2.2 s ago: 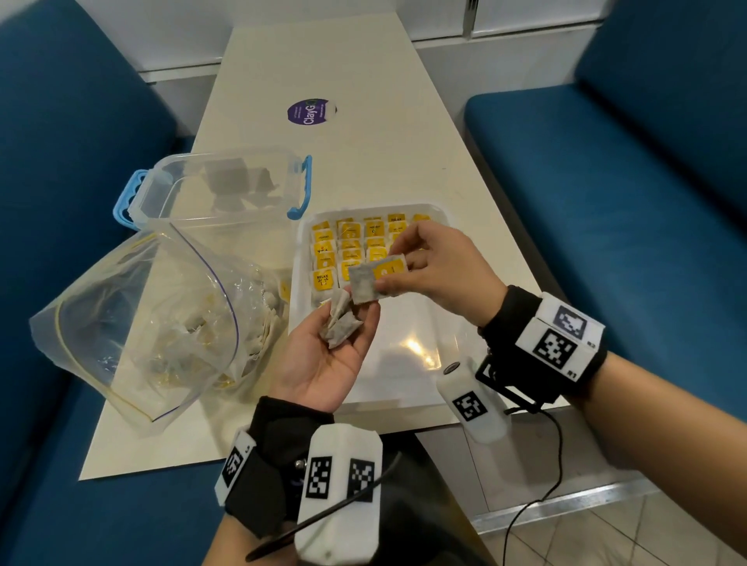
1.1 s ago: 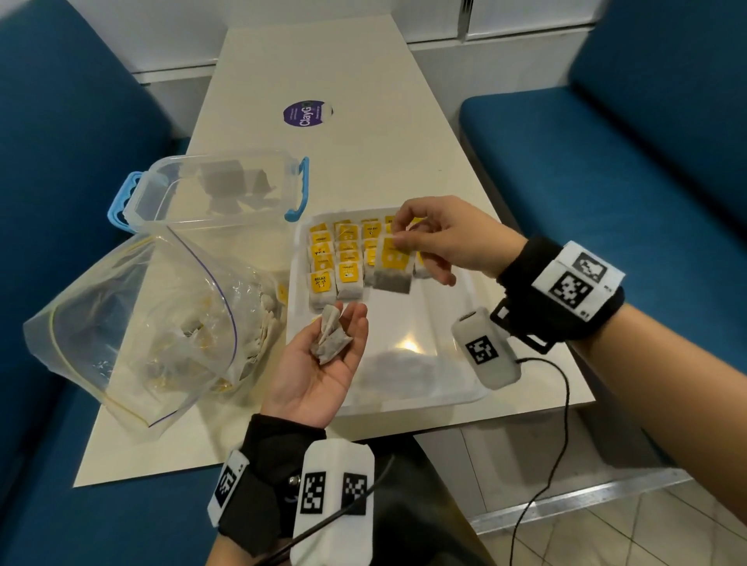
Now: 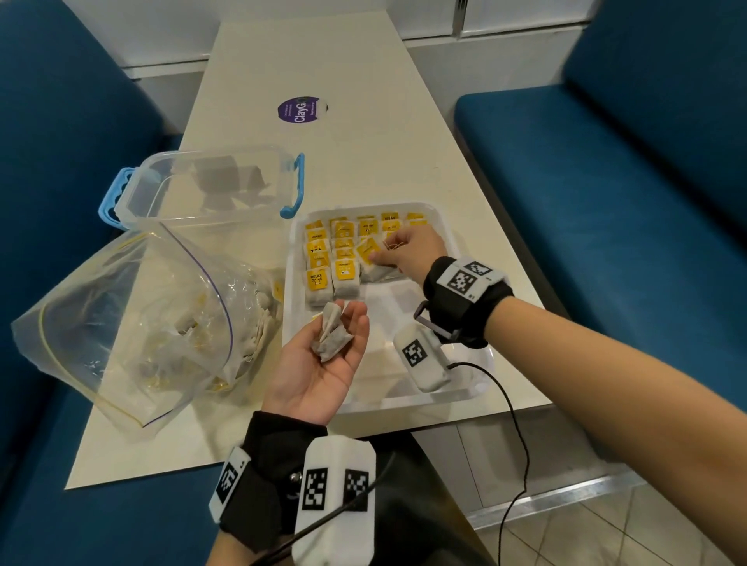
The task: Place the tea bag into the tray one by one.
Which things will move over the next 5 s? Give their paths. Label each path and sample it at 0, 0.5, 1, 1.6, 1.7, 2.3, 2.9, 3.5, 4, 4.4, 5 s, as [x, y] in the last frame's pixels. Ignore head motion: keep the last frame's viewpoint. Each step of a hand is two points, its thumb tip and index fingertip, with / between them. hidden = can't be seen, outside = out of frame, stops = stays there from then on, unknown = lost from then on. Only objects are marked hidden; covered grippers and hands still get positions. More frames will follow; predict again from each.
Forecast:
tea bag with yellow tag: [372, 259] [373, 275] stops
tea bag with yellow tag: [331, 317] [329, 317] [329, 318] [328, 317] [329, 317] [341, 322] [352, 322] [385, 253] [403, 268] [409, 258] [399, 246]
tea bag with yellow tag: [335, 341] [332, 340] [331, 341] [331, 341] [332, 340] [348, 344] [360, 345] [333, 333] [335, 334] stops
left hand: [326, 312]/[351, 298] [324, 312]/[348, 298] [323, 311]/[347, 296] [321, 310]/[345, 296] [320, 310]/[345, 295] [322, 299]/[363, 292] [347, 301]/[374, 300] [323, 304]/[351, 289] [324, 308]/[353, 294] stops
right hand: [366, 254]/[381, 253] [379, 274]/[383, 274] [373, 278]/[387, 275] [373, 268]/[384, 276] [366, 262]/[385, 272] [341, 325]/[337, 311] [352, 305]/[346, 289] [377, 236]/[376, 225] [406, 272]/[395, 261] [415, 250]/[392, 240] [402, 247]/[389, 215]

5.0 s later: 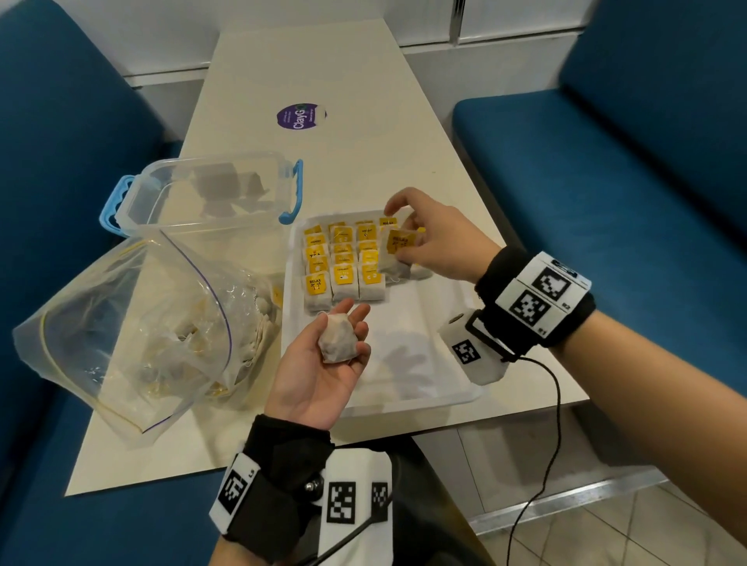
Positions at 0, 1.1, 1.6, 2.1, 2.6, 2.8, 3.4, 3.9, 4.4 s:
tea bag with yellow tag: [397, 251] [399, 271] [397, 276] stops
tea bag with yellow tag: [338, 338] [340, 340] [342, 340] [338, 339] [346, 331] [347, 324] [359, 304] hidden hidden
right hand: [400, 252]/[386, 220] [411, 266]/[410, 267] [412, 268]/[411, 272] [390, 251]/[399, 243] [344, 328]/[333, 301] [356, 302]/[343, 299] [356, 297]/[356, 270] unknown

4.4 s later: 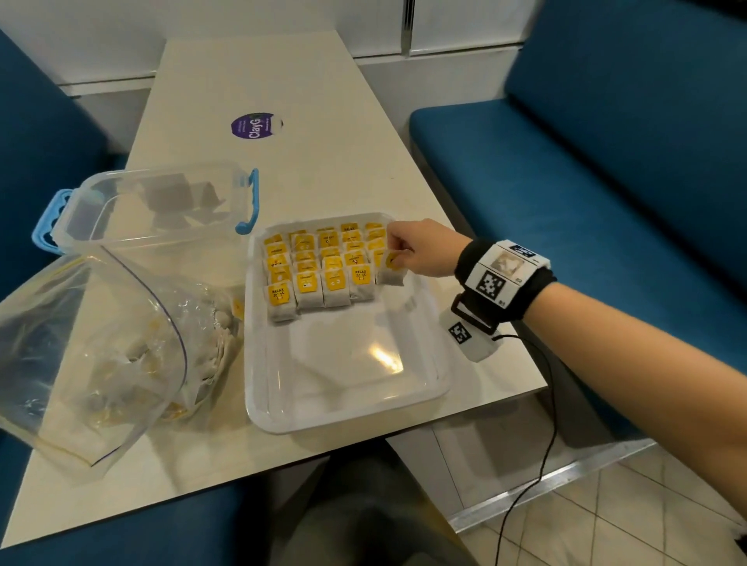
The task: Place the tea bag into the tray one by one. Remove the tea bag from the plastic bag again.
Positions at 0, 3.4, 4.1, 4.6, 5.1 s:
clear zip plastic bag: [113, 354] [113, 354] [113, 354] [137, 342] [155, 350]

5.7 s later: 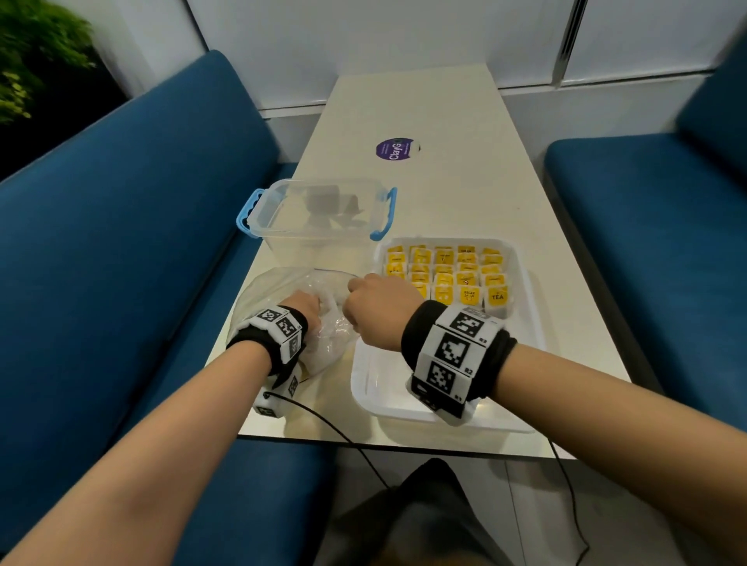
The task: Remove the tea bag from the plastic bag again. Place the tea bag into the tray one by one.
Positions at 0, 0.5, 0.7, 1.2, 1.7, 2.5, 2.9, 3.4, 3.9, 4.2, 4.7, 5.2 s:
clear zip plastic bag: [292, 317] [292, 313] [295, 313] [299, 313] [296, 320] [293, 307] [290, 302] [290, 302] [261, 311] stops
bunch of tea bags: hidden hidden hidden [306, 313] [294, 309] [274, 303] [254, 296] [232, 304] [272, 325] [325, 334] [385, 352] [394, 369]
tea bag with yellow tag: hidden hidden hidden hidden hidden hidden hidden hidden hidden hidden [397, 308] [406, 321]
left hand: [309, 339]/[311, 306] [310, 337]/[307, 293] [312, 338]/[311, 294] [315, 296]/[315, 301] [309, 331]/[304, 315] [284, 279]/[287, 284] [268, 275]/[281, 281] [245, 273]/[264, 267] [285, 288]/[300, 284] [329, 288]/[349, 283] [401, 311]/[422, 310] [404, 325]/[426, 329]
right hand: [356, 310]/[349, 311] [341, 299]/[337, 304] [345, 300]/[342, 307] [346, 293]/[340, 299] [339, 297]/[337, 303] [333, 285]/[332, 291] [328, 282]/[329, 285] [324, 281]/[315, 276] [288, 296]/[268, 261] [304, 311]/[318, 292] [388, 309]/[400, 314] [398, 317]/[398, 319]

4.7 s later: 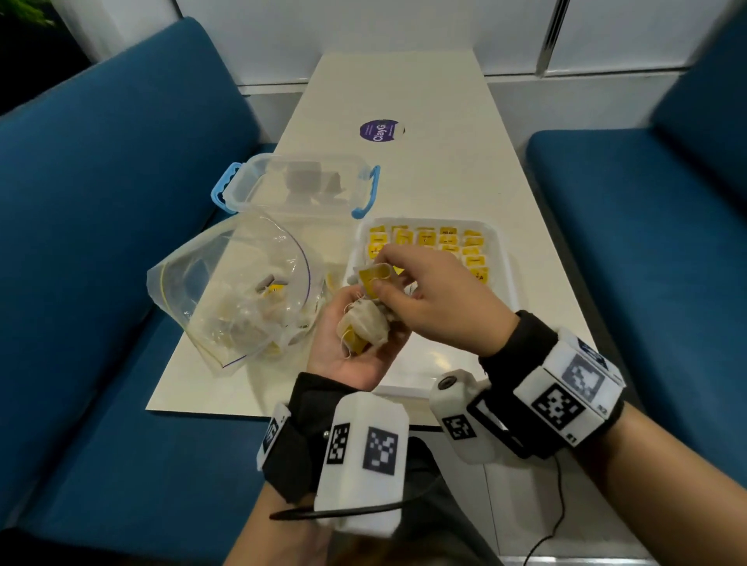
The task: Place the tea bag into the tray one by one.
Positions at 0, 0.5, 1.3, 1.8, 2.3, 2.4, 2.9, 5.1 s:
bunch of tea bags: [363, 323] [372, 341] [356, 331] [333, 339] [318, 349] [317, 348] [317, 355] [327, 353]
tea bag with yellow tag: [376, 280] [388, 298] [402, 273] [406, 267] [404, 233] [404, 238] [382, 281] [372, 292]
left hand: [380, 283]/[401, 281] [383, 298]/[405, 301] [368, 292]/[383, 291] [345, 301]/[368, 303] [331, 313]/[350, 308] [327, 317]/[348, 308] [326, 323]/[350, 315] [330, 312]/[357, 313]
right hand: [367, 280]/[379, 286] [377, 289]/[377, 292] [389, 264]/[389, 262] [400, 256]/[399, 253] [409, 219]/[405, 219] [412, 220]/[407, 220] [384, 282]/[387, 282] [373, 285]/[382, 282]

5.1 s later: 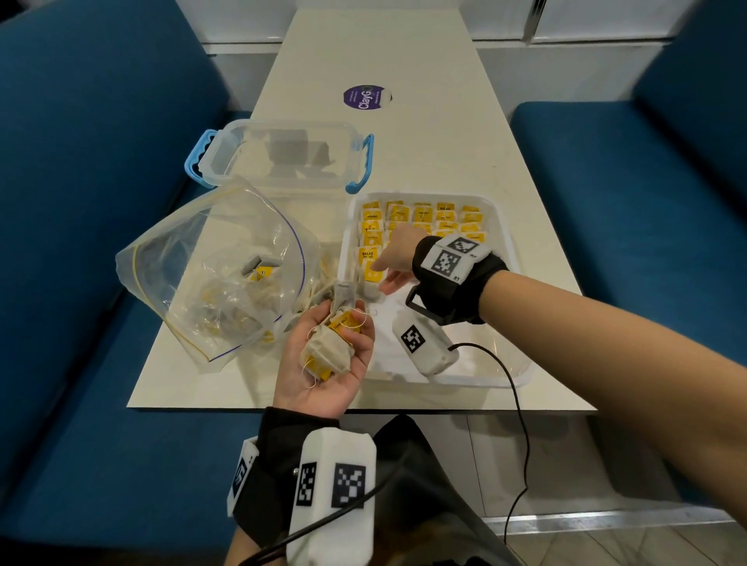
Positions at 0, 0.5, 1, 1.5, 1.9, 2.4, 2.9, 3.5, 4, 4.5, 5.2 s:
bunch of tea bags: [331, 342] [351, 337] [356, 342] [353, 332] [352, 326] [357, 324] [357, 325] [363, 324] [361, 329] [360, 333] [358, 334]
tea bag with yellow tag: hidden [347, 353] [373, 339] [386, 307] [395, 319] [400, 280] [403, 248] [409, 263] [429, 253] [411, 249] [403, 243]
left hand: [333, 298]/[362, 297] [361, 292]/[373, 289] [369, 295]/[384, 290] [362, 286]/[380, 286] [357, 289]/[379, 281] [363, 283]/[380, 278] [363, 287]/[384, 285] [367, 286]/[390, 287] [365, 292]/[387, 290] [364, 293]/[385, 291] [360, 297]/[381, 292]
right hand: [372, 266]/[380, 262] [336, 333]/[339, 281] [345, 371]/[332, 320] [402, 295]/[382, 284] [376, 309]/[366, 293] [390, 264]/[388, 252] [401, 239]/[408, 228] [389, 279]/[398, 259] [415, 261]/[430, 224] [419, 237]/[412, 233] [414, 246]/[409, 235]

